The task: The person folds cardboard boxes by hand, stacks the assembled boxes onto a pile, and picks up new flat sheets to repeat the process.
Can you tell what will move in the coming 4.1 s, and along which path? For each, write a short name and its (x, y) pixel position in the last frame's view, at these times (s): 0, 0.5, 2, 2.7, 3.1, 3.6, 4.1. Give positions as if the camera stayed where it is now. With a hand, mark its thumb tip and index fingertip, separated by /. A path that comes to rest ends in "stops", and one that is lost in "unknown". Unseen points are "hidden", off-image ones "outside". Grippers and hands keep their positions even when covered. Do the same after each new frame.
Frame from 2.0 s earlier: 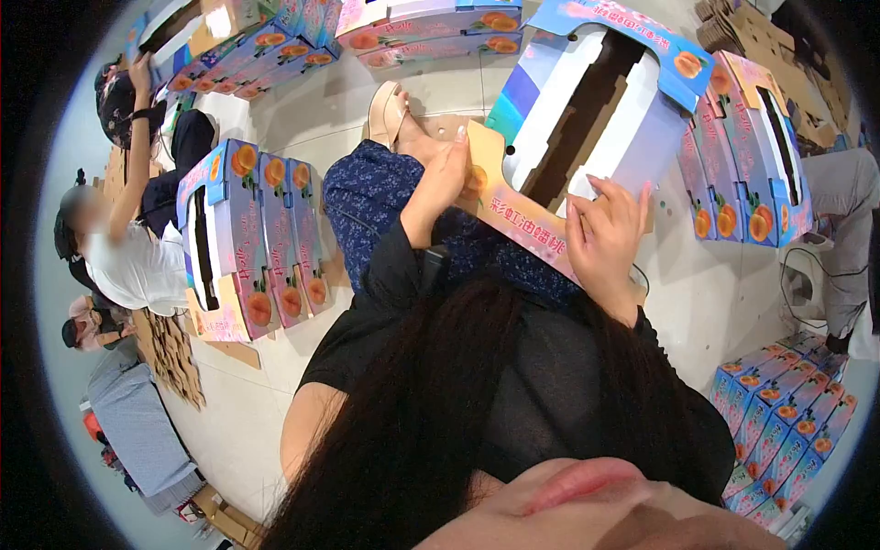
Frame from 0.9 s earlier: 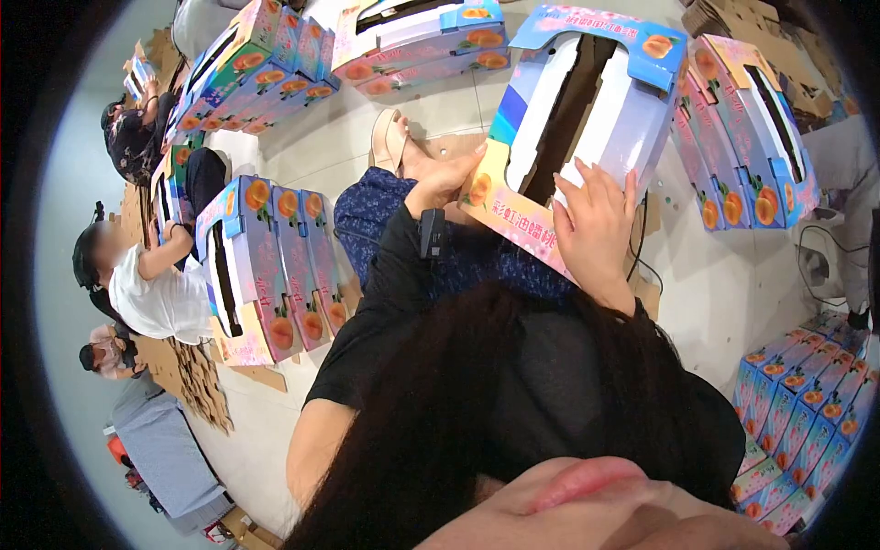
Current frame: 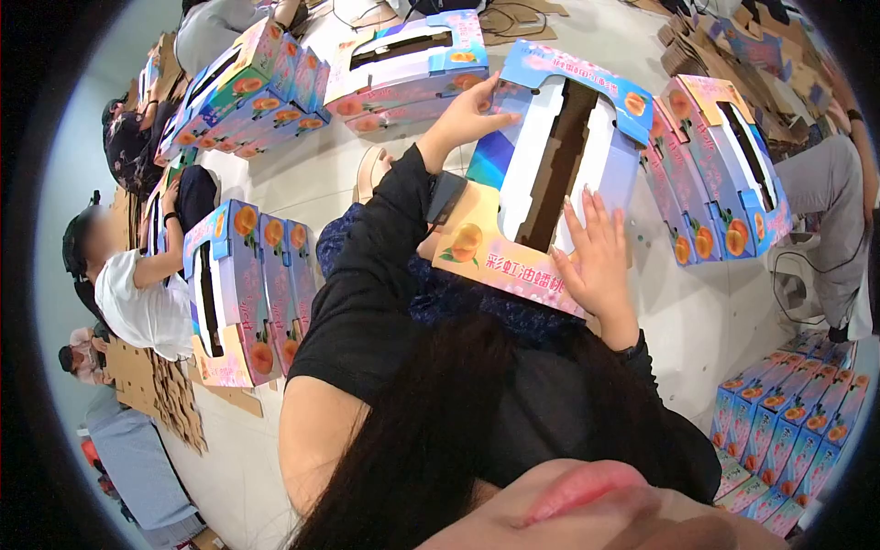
colorful peach carton: (550, 172) (548, 171) (556, 195) (548, 190) stops
left hand: (516, 119)/(499, 73) (506, 95)/(503, 82) (467, 124)/(479, 166) (463, 125)/(482, 166) (465, 180)/(488, 195) (457, 237)/(443, 195) (431, 241)/(442, 222)
right hand: (557, 250)/(569, 205) (552, 249)/(565, 203) (654, 208)/(644, 200) (608, 109)/(589, 116) (619, 120)/(603, 124) (641, 138)/(620, 136) (658, 145)/(658, 134)

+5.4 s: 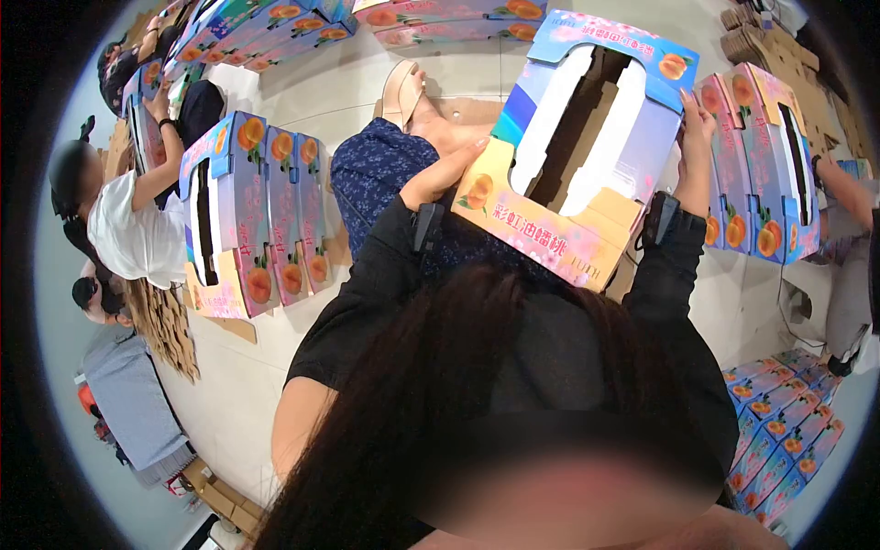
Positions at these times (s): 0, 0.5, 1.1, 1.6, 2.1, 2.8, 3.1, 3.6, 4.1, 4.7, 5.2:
colorful peach carton: (580, 140) (583, 142) (573, 131) (491, 49) (263, 123) (210, 187) stops
left hand: (485, 141)/(503, 152) (488, 147)/(505, 156) (492, 173)/(510, 156) (425, 203)/(405, 121) (248, 242)/(254, 214) (241, 149)/(248, 127) (456, 202)/(469, 179) (469, 211)/(471, 190) (482, 222)/(481, 211) (487, 235)/(489, 211) (490, 233)/(492, 214)
right hand: (679, 97)/(686, 105) (679, 102)/(707, 100) (640, 187)/(658, 153) (590, 140)/(588, 66) outside (486, 99)/(473, 72) (483, 115)/(484, 113) (814, 355)/(765, 338) outside/(619, 518) outside/(641, 500) outside/(663, 494)

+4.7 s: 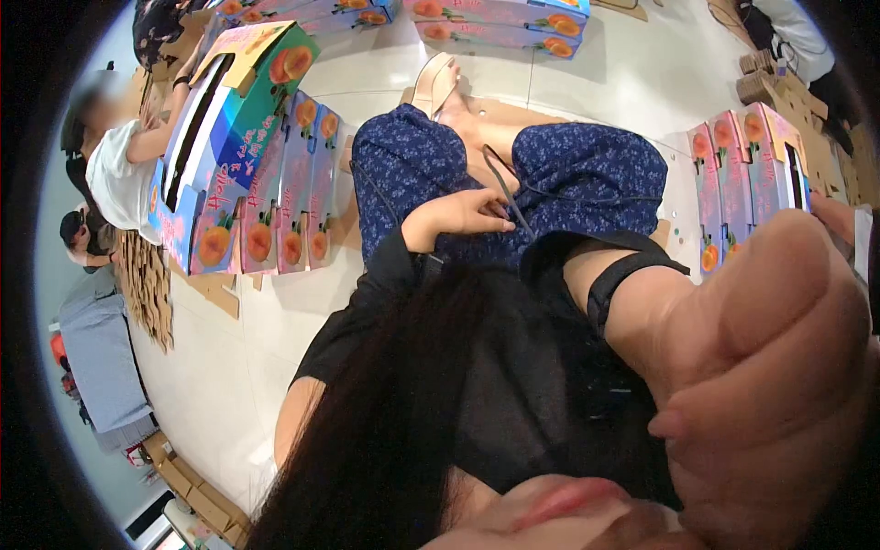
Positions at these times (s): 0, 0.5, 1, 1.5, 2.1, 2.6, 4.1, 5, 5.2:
colorful peach carton: (227, 135) (227, 135) (227, 135) (227, 135) (227, 135) (227, 135) outside outside outside
colorful peach carton: (261, 213) (261, 213) (261, 213) (261, 213) (261, 213) (261, 213) (261, 213) (227, 185) (239, 192)
left hand: (508, 226)/(510, 205) (509, 226)/(511, 210) (514, 223)/(514, 214) (513, 221)/(514, 214) (334, 124)/(304, 114) (191, 266)/(177, 299) (237, 221)/(210, 217) (218, 266)/(214, 272) (210, 292)/(212, 280)
right hand: (760, 493)/(720, 441) (776, 477)/(738, 433) (746, 501)/(721, 462) (792, 278)/(748, 299) (475, 165)/(477, 158) (327, 14)/(348, 30) outside (265, 85)/(279, 88) (295, 100)/(309, 105)

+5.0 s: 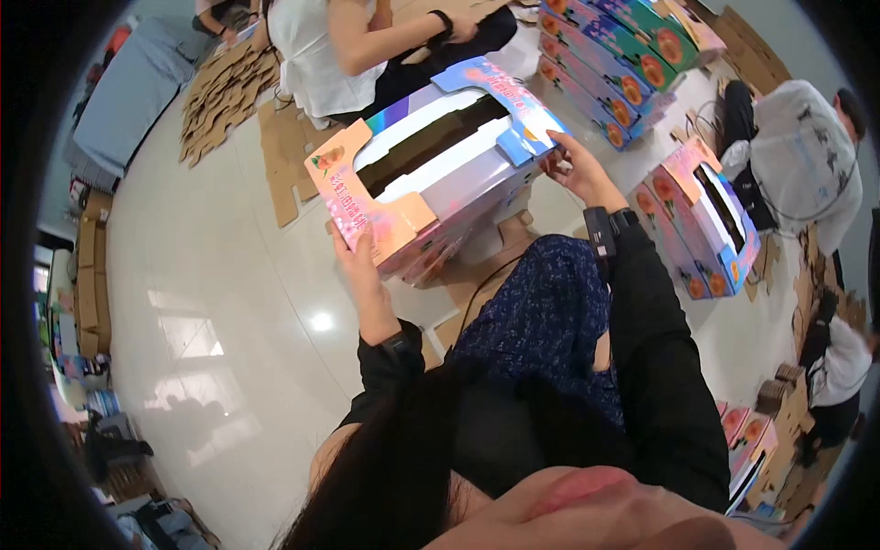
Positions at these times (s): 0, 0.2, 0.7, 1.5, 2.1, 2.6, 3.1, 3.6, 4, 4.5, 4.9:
colorful peach carton: (437, 162) (450, 188) (632, 278) (730, 220) (722, 207) (724, 191) (722, 193) stops
colorful peach carton: (461, 241) (461, 241) (461, 241) (461, 241) (461, 241) (461, 241) (461, 241) (461, 241) (449, 176) (476, 182) (671, 279)
left hand: (366, 225)/(342, 213) (333, 238)/(335, 218) (528, 282)/(528, 219) (624, 238)/(630, 205) (465, 218)/(463, 201) (438, 215)/(419, 191) (441, 214)/(422, 191) (443, 212)/(423, 191) (461, 224)/(416, 189) (467, 241)/(432, 196) (550, 337)/(590, 278)
right hand: (554, 133)/(550, 141) (574, 190)/(565, 194) (698, 363)/(683, 344) (693, 320)/(683, 321) (704, 240)/(737, 215) (717, 231)/(739, 203) (715, 225)/(738, 191) (650, 306)/(658, 286) (643, 312)/(644, 307) (649, 324)/(651, 322) (731, 363)/(704, 328)

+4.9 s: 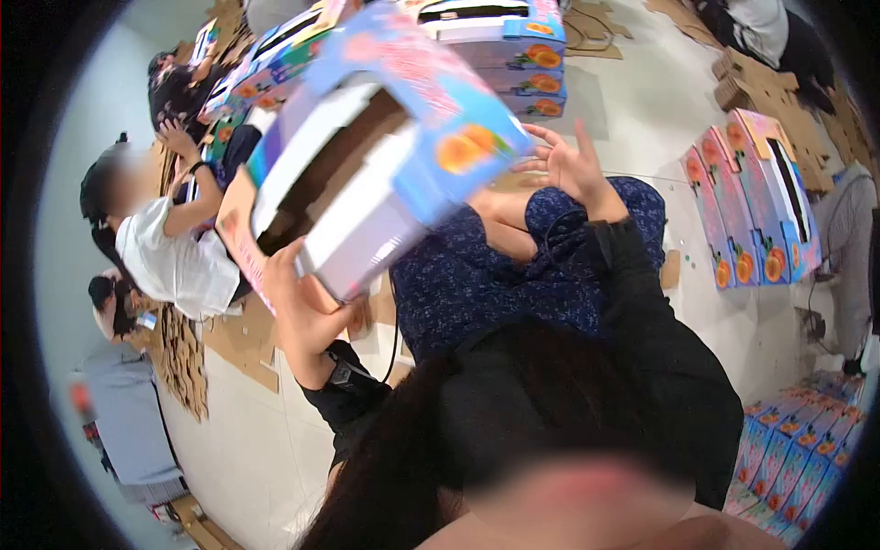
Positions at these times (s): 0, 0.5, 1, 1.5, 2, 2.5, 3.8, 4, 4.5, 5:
colorful peach carton: (364, 165) (577, 167) (745, 151) (803, 198) (805, 187) stops
colorful peach carton: (332, 259) (332, 259) (332, 259) (332, 259) (332, 259) (313, 267) (494, 183) (508, 183) outside outside
left hand: (350, 295)/(303, 244) (517, 241)/(534, 164) (501, 242)/(501, 204) (501, 250)/(493, 224) (467, 225)/(459, 204) (348, 287)/(310, 285) (463, 259)/(473, 197) (475, 259)/(487, 192) (442, 54)/(425, 5) (470, 168)/(470, 159)
right hand: (573, 116)/(522, 128) (694, 227)/(679, 207) (812, 254)/(804, 239) (829, 271)/(833, 276) (676, 189)/(690, 168) (581, 194)/(588, 176) (609, 206)/(608, 190) (628, 227)/(629, 204) outside (512, 13)/outside

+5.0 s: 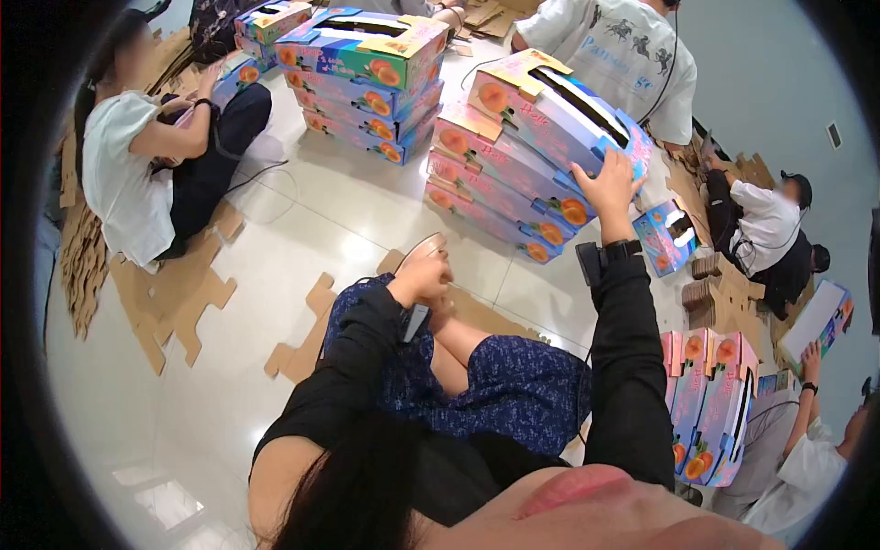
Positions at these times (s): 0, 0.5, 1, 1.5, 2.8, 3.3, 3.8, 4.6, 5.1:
colorful peach carton: (561, 121) (552, 119) (537, 118) (538, 139) stops
colorful peach carton: (667, 236) (667, 236) (667, 236) (667, 236) (662, 237) (663, 251) (654, 250) (630, 292) (627, 289)
left hand: (446, 287)/(450, 276) (463, 235)/(462, 232) (457, 233)/(458, 232) (460, 234)/(461, 233) (494, 325)/(508, 313) (491, 314)/(507, 307) (489, 317)/(505, 308) (491, 285)/(500, 262) (339, 266)/(338, 248)
right hand: (576, 168)/(610, 146) (558, 144)/(582, 108) (554, 149)/(556, 106) (607, 299)/(615, 268) (653, 255)/(673, 247) (660, 256)/(676, 251) (643, 264)/(662, 255) (601, 342)/(610, 336) (605, 321)/(623, 289)

